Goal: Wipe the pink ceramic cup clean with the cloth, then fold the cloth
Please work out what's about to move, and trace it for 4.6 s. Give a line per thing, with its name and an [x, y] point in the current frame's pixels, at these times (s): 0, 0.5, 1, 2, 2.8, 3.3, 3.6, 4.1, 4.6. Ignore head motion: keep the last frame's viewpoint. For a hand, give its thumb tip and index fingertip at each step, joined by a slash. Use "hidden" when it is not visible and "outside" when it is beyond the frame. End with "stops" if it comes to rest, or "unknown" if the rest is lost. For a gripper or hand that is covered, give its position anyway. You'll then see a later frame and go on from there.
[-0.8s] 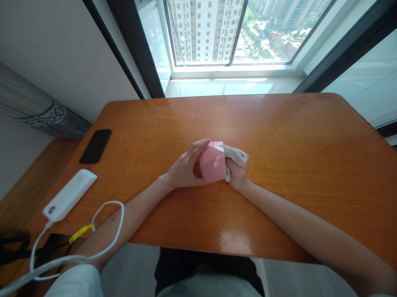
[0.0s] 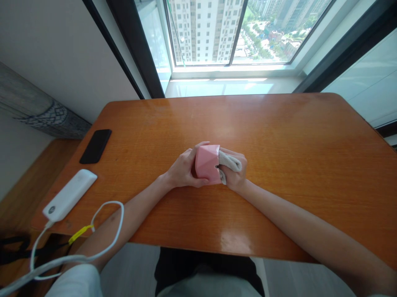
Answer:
white cloth: [229, 163] [229, 163] [231, 160] [232, 159] [231, 156] stops
left hand: [210, 187]/[209, 144] [210, 186]/[208, 142] [214, 182]/[205, 145] [211, 177]/[218, 189] [208, 173]/[217, 175] [213, 183]/[217, 170] [212, 185]/[218, 168] [213, 187]/[216, 161] [213, 191]/[214, 154]
right hand: [215, 160]/[222, 173] [216, 159]/[224, 173] [216, 156]/[222, 169] [215, 156]/[218, 168] [216, 158]/[218, 164] stops

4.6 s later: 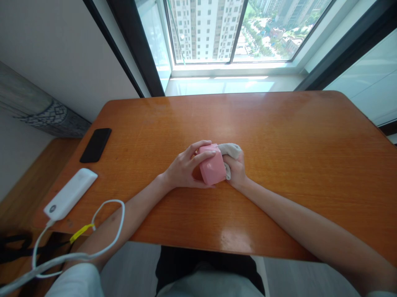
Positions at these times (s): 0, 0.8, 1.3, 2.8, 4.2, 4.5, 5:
left hand: [214, 190]/[214, 153] [214, 191]/[213, 145] [212, 190]/[212, 146] [215, 188]/[219, 160] [213, 176]/[213, 153] [214, 181]/[213, 148] [213, 184]/[209, 136]
right hand: [217, 155]/[219, 162] [218, 156]/[221, 162] [218, 158]/[221, 163] [219, 156]/[221, 163] [222, 153]/[229, 159] [222, 153]/[226, 158] [221, 154]/[223, 159]

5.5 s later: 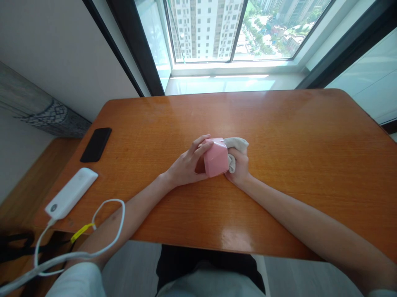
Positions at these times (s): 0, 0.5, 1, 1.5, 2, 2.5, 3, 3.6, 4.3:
left hand: [213, 175]/[212, 142] [214, 175]/[212, 144] [214, 174]/[212, 146] [214, 174]/[212, 145] [214, 175]/[212, 144] [215, 180]/[210, 142] [214, 184]/[209, 140] [215, 183]/[208, 139] [216, 189]/[213, 149]

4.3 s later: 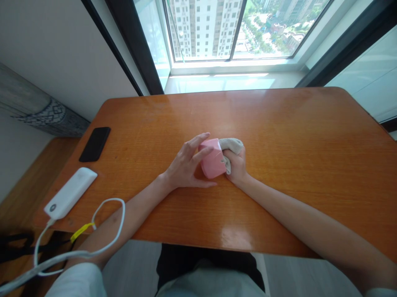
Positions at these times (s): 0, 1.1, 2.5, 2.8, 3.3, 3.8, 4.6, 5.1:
left hand: [215, 188]/[213, 148] [212, 186]/[206, 139] [215, 188]/[210, 146] [212, 184]/[206, 139] [214, 186]/[208, 143] [216, 184]/[214, 146] [215, 188]/[210, 146] [215, 185]/[213, 148]

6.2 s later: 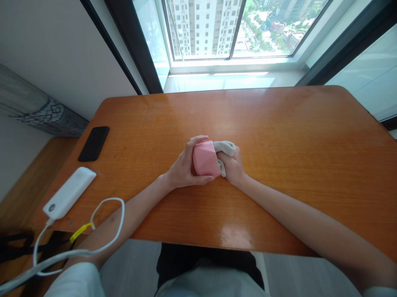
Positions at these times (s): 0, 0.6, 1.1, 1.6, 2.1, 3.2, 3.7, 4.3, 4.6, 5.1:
left hand: [213, 184]/[205, 139] [212, 179]/[205, 139] [213, 185]/[207, 142] [216, 186]/[212, 145] [218, 186]/[210, 143] [213, 178]/[206, 139] [214, 181]/[206, 139] [215, 183]/[207, 141] [215, 183]/[204, 134] [212, 177]/[203, 134]

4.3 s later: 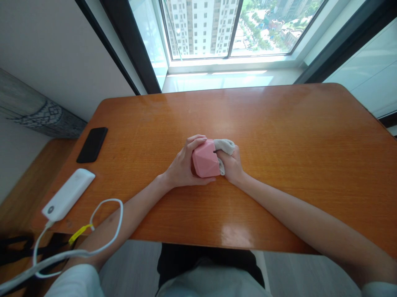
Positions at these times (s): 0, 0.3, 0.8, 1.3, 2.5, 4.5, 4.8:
pink faceted cup: [205, 158] [206, 156] [203, 155] [205, 157] [207, 155] [189, 152] [200, 154]
white cloth: [224, 148] [224, 147] [222, 149] [224, 148] [225, 146] [210, 174] [220, 154]
left hand: [214, 183]/[206, 140] [214, 182]/[203, 134] [211, 177]/[202, 134] [213, 182]/[204, 135] [214, 179]/[207, 136] [184, 147]/[207, 141] [204, 174]/[199, 137]
right hand: [213, 151]/[213, 155] [213, 151]/[214, 155] [212, 153]/[214, 159] [213, 151]/[214, 155] [214, 148]/[218, 154] [201, 164]/[191, 168] [211, 154]/[203, 156]

